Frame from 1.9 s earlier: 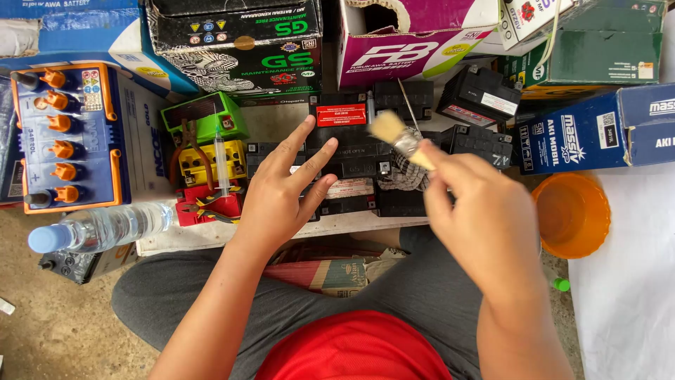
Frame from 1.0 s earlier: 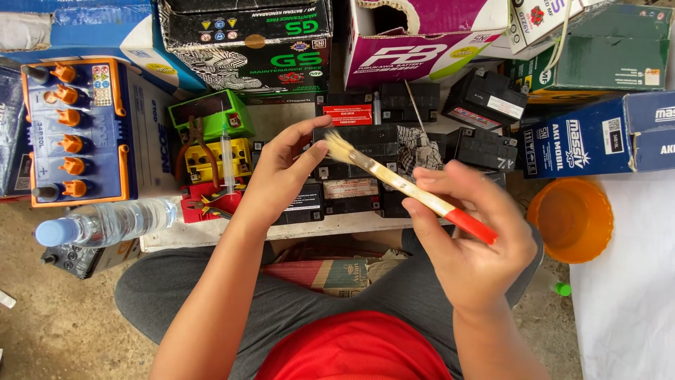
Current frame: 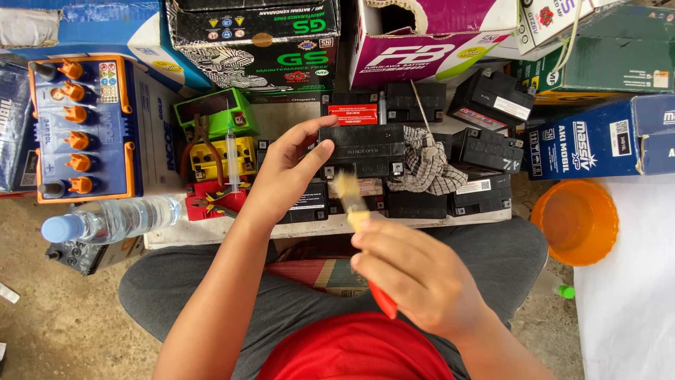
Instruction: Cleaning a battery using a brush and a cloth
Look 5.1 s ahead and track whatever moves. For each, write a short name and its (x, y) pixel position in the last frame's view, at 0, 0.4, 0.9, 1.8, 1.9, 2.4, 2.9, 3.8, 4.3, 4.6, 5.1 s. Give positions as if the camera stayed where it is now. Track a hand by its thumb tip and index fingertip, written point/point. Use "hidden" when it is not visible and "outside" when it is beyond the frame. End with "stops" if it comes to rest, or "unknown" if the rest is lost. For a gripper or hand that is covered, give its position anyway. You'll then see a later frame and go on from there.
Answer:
wooden paintbrush with red handle tip: (362, 224) (395, 230) (427, 226) (419, 163) (447, 159) (408, 145) (431, 151) (373, 211) (387, 214) (357, 216) (381, 217)
left hand: (330, 145)/(336, 121) (329, 144)/(335, 122) (327, 141)/(334, 121) (327, 142)/(333, 118) (328, 142)/(334, 118) (306, 140)/(324, 112) (324, 149)/(328, 117) (323, 149)/(329, 118) stops
right hand: (374, 275)/(358, 258) (401, 261)/(401, 253) (436, 244)/(442, 240) (432, 164)/(441, 156) (465, 159)/(480, 154) (431, 135)/(440, 134) (455, 146)/(469, 146) (371, 235)/(368, 231) (385, 239)/(390, 242) (360, 245)/(362, 250) (382, 245)/(391, 251)

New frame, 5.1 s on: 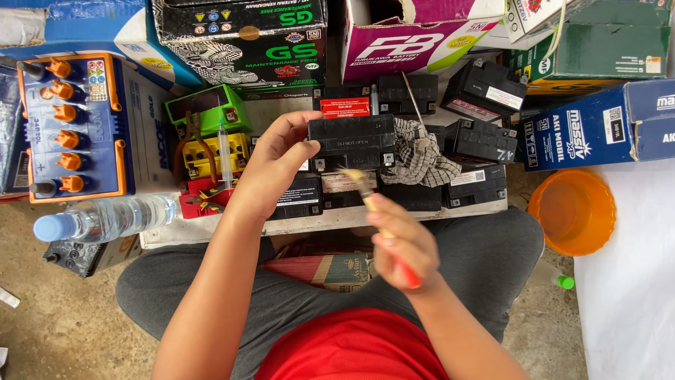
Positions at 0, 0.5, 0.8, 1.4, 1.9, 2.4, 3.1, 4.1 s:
wooden paintbrush with red handle tip: (374, 210) (350, 202) (393, 187) (405, 156) (484, 142) (383, 113) (391, 113) (401, 178)
left hand: (314, 145)/(320, 118) (312, 145)/(317, 118) (315, 146)/(321, 118) (316, 144)/(321, 115) (347, 159)/(351, 140) (383, 186)/(371, 146) (379, 180)/(368, 148) (364, 183)/(356, 163)
right hand: (375, 238)/(384, 244) (345, 225)/(344, 226) (400, 198)/(402, 194) (417, 161)/(430, 153) (503, 151)/(517, 150) (381, 134)/(380, 133) (390, 116)/(380, 102) (395, 172)/(385, 147)

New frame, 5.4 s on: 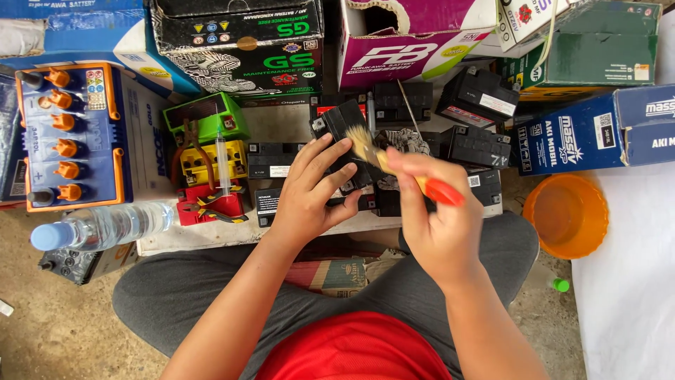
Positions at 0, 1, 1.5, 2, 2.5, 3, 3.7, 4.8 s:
wooden paintbrush with red handle tip: (399, 167) (406, 201) (467, 190) (388, 185) (389, 209) (384, 230) (451, 192) (393, 181)
left hand: (362, 187)/(359, 166) (360, 186)/(356, 165) (357, 195)/(355, 166) (331, 191)/(322, 159) (322, 169)/(350, 139) (319, 169)/(349, 140) (338, 192)/(350, 141) (347, 169)/(361, 159)
right hand: (402, 173)/(403, 169) (409, 215)/(410, 215) (485, 193)/(492, 182) (392, 196)/(385, 188) (397, 230)/(396, 222) (395, 258)/(392, 250) (466, 193)/(468, 186) (393, 186)/(379, 154)

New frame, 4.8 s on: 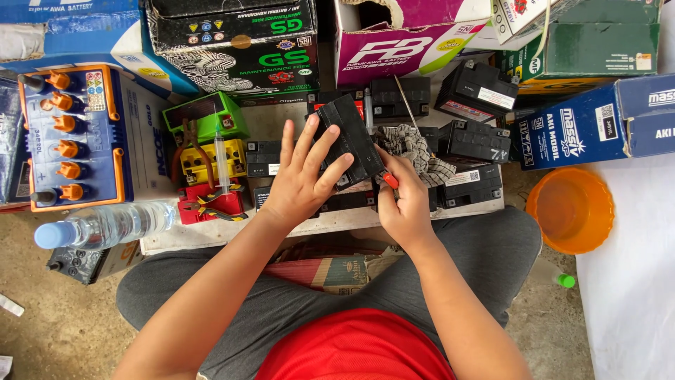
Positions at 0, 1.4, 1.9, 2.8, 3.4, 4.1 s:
wooden paintbrush with red handle tip: (387, 176) (382, 179) (447, 156) (373, 165) (373, 172) (361, 174)
small black battery with ribbed sides: (347, 142) (343, 158) stops
left hand: (341, 165)/(353, 154) (352, 218)/(326, 107) (347, 204)/(327, 112) stops
right hand: (387, 181)/(372, 149) (385, 183)/(368, 143) (453, 147)/(452, 116) (371, 197)/(367, 186) (375, 202)/(370, 191) (357, 206)/(354, 195)

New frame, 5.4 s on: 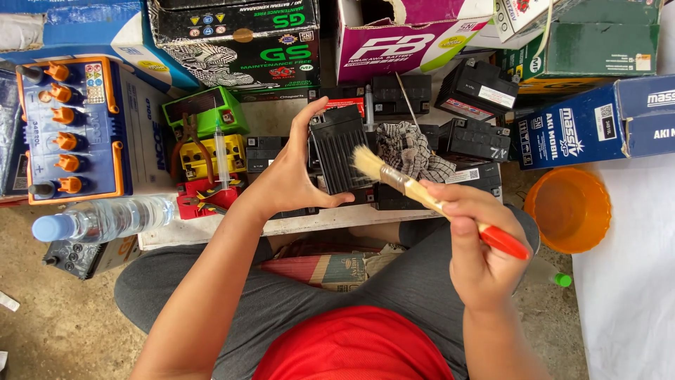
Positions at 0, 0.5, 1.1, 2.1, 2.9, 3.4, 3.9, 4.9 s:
wooden paintbrush with red handle tip: (432, 199) (437, 189) (392, 185) (267, 163) (273, 152) (279, 143) (273, 151) (199, 138)
small black battery with ribbed sides: (342, 150) (340, 136) stops
black and white checkered cloth: (413, 152) (413, 152) (413, 152) (413, 152) (398, 149) (415, 141) (419, 141) (391, 144)
left hand: (352, 199)/(323, 100) (353, 182)/(325, 95) (340, 197)/(288, 99) (273, 168)/(246, 139) (279, 154)/(269, 138) (284, 150)/(278, 140) (276, 154)/(273, 139) (201, 143)/(197, 134)
right hand: (461, 218)/(448, 212) (471, 208)/(458, 198) (394, 227)/(399, 211) (402, 182)/(422, 156) (408, 173)/(407, 143) (430, 162)/(449, 136) (434, 170)/(466, 133) (410, 174)/(435, 136)

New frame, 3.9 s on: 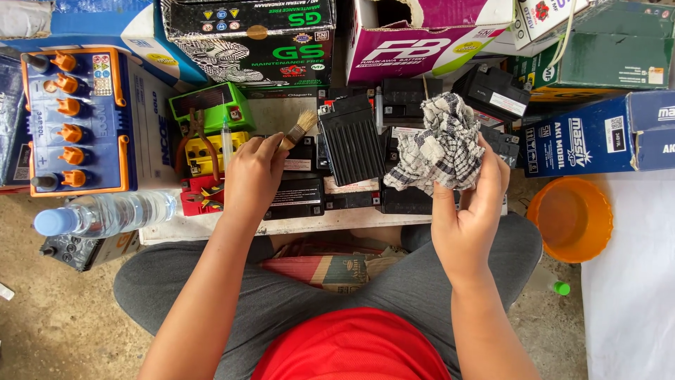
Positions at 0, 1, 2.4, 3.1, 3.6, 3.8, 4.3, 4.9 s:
wooden paintbrush with red handle tip: (281, 149) (207, 133) (215, 140) stops
black and white checkered cloth: (438, 147) (410, 149) (344, 154) (348, 168) (333, 106) (347, 150) (333, 106) (345, 149)
left hand: (283, 152)/(281, 137) (208, 137)/(205, 129) (353, 181)/(327, 109) (353, 178)/(330, 105) (354, 187)/(322, 104) (355, 197)/(329, 101) stops
right hand: (447, 175)/(483, 140) (422, 178)/(451, 141) (343, 186)/(330, 148) (348, 201)/(336, 165) (340, 129)/(322, 90) (336, 186)/(333, 158) (336, 124)/(328, 86) (345, 170)/(332, 145)

